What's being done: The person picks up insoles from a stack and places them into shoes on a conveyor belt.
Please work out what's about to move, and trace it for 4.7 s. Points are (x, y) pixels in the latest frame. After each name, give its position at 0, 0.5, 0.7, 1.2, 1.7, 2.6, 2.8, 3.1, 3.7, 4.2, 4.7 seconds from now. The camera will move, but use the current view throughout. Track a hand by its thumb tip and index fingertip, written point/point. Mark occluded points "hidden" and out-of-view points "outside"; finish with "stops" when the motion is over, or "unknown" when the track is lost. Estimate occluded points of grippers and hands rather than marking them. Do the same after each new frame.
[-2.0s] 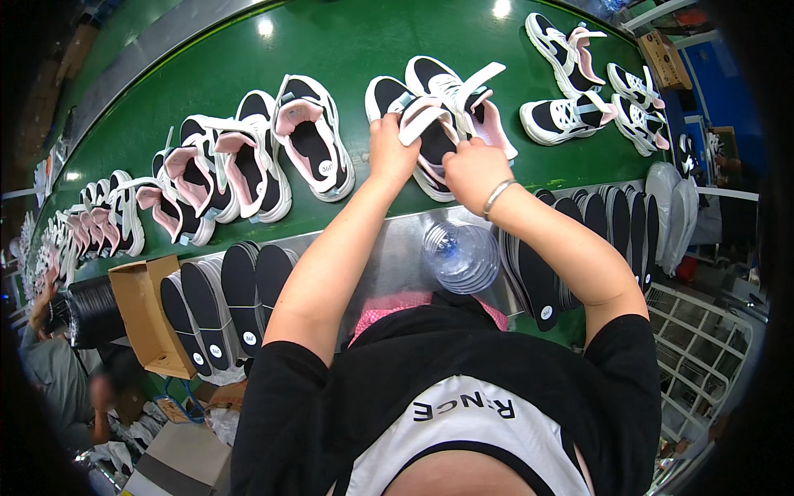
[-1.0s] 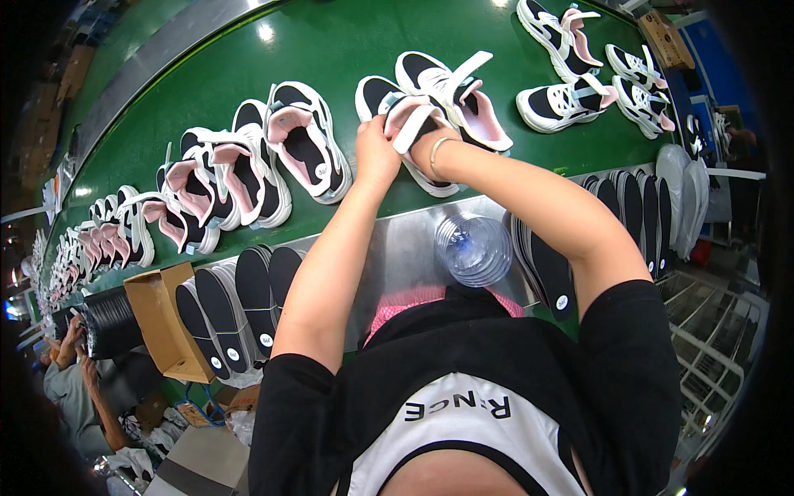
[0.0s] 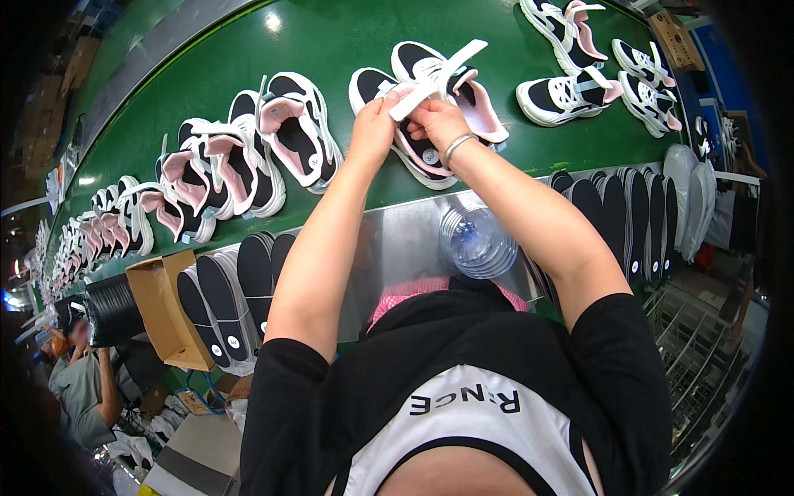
black and white sneaker with pink lining: (402, 129) (407, 130) (404, 130) (394, 126) (404, 131) (378, 121) (369, 123) (400, 110) (386, 115) (374, 115) (374, 115)
black and white sneaker with pink lining: (452, 92) (452, 92) (452, 92) (452, 92) (452, 92) (452, 92) (452, 92) (452, 92) (452, 92) (458, 103) (470, 118)
black insole with size sticker: (419, 144) (423, 141) (420, 142) (419, 141) (417, 141) (386, 129) (376, 129) (412, 113) hidden hidden hidden
black insole with size sticker: hidden hidden hidden hidden hidden (609, 220) (609, 220) (609, 220) (609, 220) (611, 217) (609, 190)
left hand: (392, 91)/(407, 102) (406, 126)/(395, 110) (399, 129)/(389, 110) (401, 127)/(384, 112) (386, 132)/(381, 113) (375, 117)/(358, 109) (378, 148)/(351, 139) (417, 150)/(388, 137) (399, 151)/(384, 142) (442, 93)/(423, 56) (468, 85)/(442, 74)
right hand: (408, 107)/(406, 116) (519, 239)/(518, 242) (490, 215)/(496, 213) (395, 143)/(392, 126) (435, 142)/(429, 141) (602, 247)/(618, 233) (597, 203)/(602, 191) (431, 154)/(426, 147) (399, 154)/(398, 144) (596, 236)/(613, 224) (602, 194)/(602, 198)

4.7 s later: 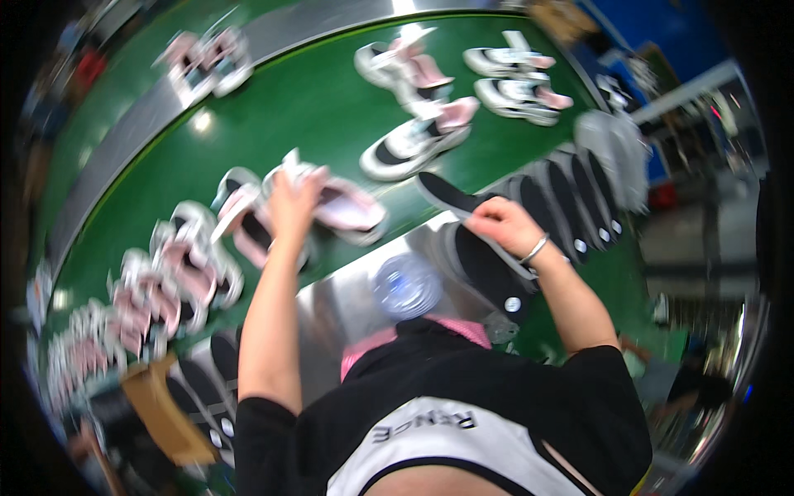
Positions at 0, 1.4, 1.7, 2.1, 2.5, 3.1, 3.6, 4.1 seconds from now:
black and white sneaker with pink lining: (329, 202) (324, 204) (323, 205) (324, 204) (326, 207) (324, 213) (323, 218) (311, 234)
black insole with size sticker: (471, 217) (337, 200) (336, 200) (342, 205) (347, 213) (340, 217) (342, 217) hidden
left hand: (310, 177)/(291, 173) (302, 188)/(299, 185) (302, 189)/(298, 186) (302, 187)/(299, 185) (314, 185)/(309, 180) (316, 194)/(307, 182) (386, 254)/(367, 239) (406, 309)/(398, 308)
right hand: (468, 223)/(474, 225) (351, 225)/(346, 220) (340, 218)/(343, 212) (376, 228)/(375, 229) (322, 196)/(328, 206) (461, 251)/(453, 245) (433, 235)/(426, 224) (488, 223)/(481, 198)

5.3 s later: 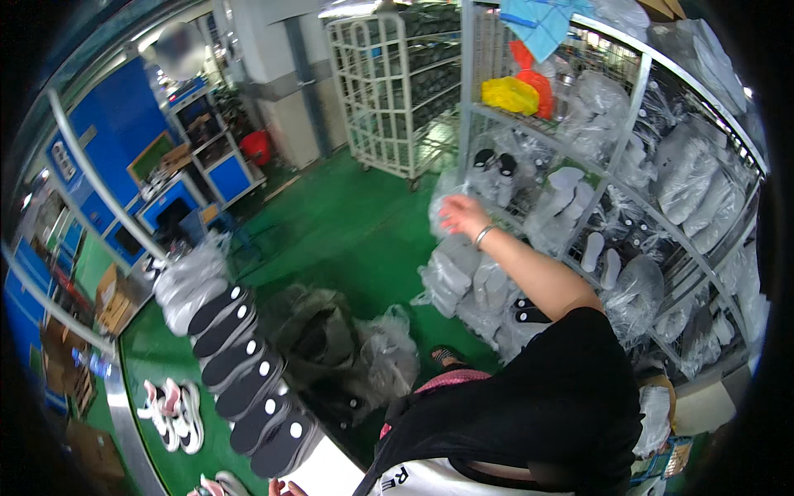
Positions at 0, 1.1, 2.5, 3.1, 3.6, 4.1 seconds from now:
light blue towel: (540, 22) (585, 136) (426, 211) (482, 173) (535, 116) (529, 66)
left hand: (294, 486)/(277, 483) (389, 229)/(382, 220) (368, 301)/(358, 296) (379, 304)/(371, 297) (383, 297)/(378, 291) (383, 280)/(377, 275)
right hand: (443, 204)/(442, 201) (603, 31)/(596, 15) (511, 149)/(485, 157) (525, 136)/(511, 136) (546, 81)/(540, 77) (524, 49)/(533, 42)

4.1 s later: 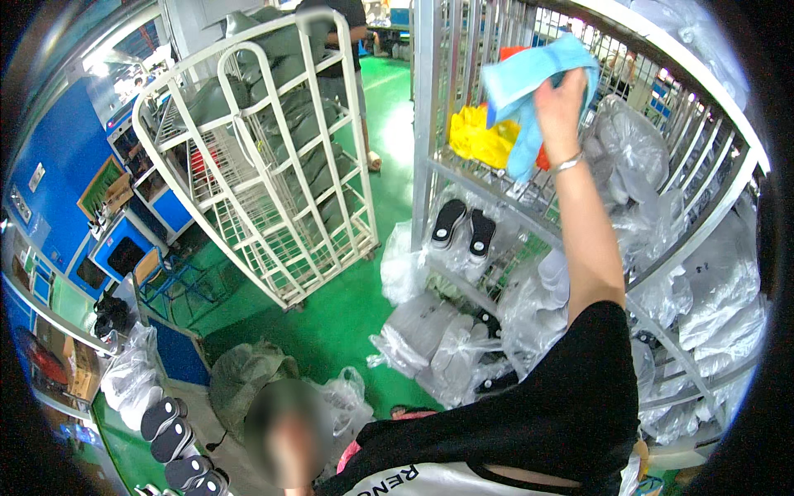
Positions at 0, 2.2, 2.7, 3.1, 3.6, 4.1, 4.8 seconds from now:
pair of black and white sneakers: outside outside outside outside outside (178, 492) (159, 489)

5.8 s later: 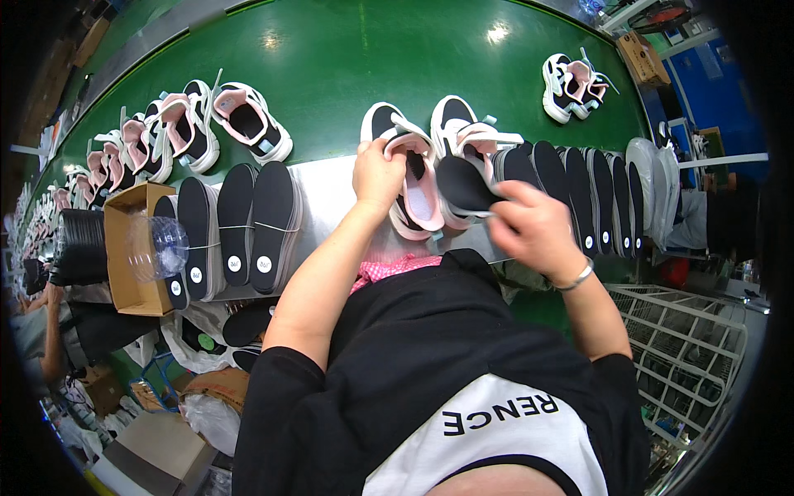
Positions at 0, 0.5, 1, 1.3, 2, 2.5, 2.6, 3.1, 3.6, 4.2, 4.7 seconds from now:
black and white sneaker with pink lining: (402, 170) (402, 170) (404, 175) (408, 173) (405, 171) (411, 171) (408, 174) (411, 171) (417, 170) (419, 173) (405, 162)
black insole with size sticker: (471, 186) (419, 176) (434, 190) (440, 189) (426, 176) (428, 172) (426, 172) (425, 179) (429, 178) (432, 191) (413, 181)
left hand: (401, 149)/(393, 144) (407, 136)/(396, 138) (409, 187)/(376, 162) (410, 184)/(377, 154) (409, 163)/(404, 142) (406, 175)/(398, 152) (406, 176)/(398, 153) (408, 174)/(404, 152) (416, 151)/(415, 150) (403, 131)/(413, 144) (455, 199)/(450, 185)
right hand: (501, 218)/(504, 213) (419, 199)/(426, 187) (457, 224)/(468, 199) (458, 226)/(476, 201) (425, 199)/(428, 199) (432, 205)/(433, 207) (429, 202)/(428, 201) (445, 219)/(447, 215) (447, 222)/(447, 219) (423, 153)/(423, 153) (477, 198)/(476, 191)

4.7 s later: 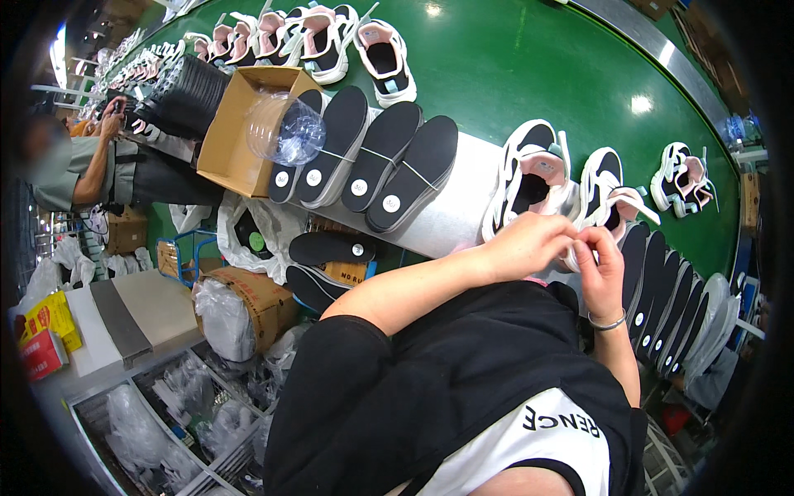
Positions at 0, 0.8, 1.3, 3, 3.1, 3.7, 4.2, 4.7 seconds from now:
black and white sneaker with pink lining: (604, 198) (594, 201) (607, 213) (590, 213) stops
black insole with size sticker: (650, 268) (650, 268) (666, 275) (624, 226) (624, 225) (631, 237) (673, 239) (625, 231)
left hand: (564, 233)/(565, 219) (413, 192)/(391, 155) (579, 225)/(596, 183) (606, 199)/(597, 181) (605, 199)/(597, 180) (602, 194)/(595, 177) (590, 205)/(588, 189) (587, 228)/(592, 192)
right hand: (580, 243)/(582, 237) (584, 266)/(596, 248) (638, 297)/(652, 300) (580, 249)/(581, 248) (580, 246)/(580, 244) (587, 276)/(585, 272) (613, 265)/(610, 260) (578, 248)/(580, 246)

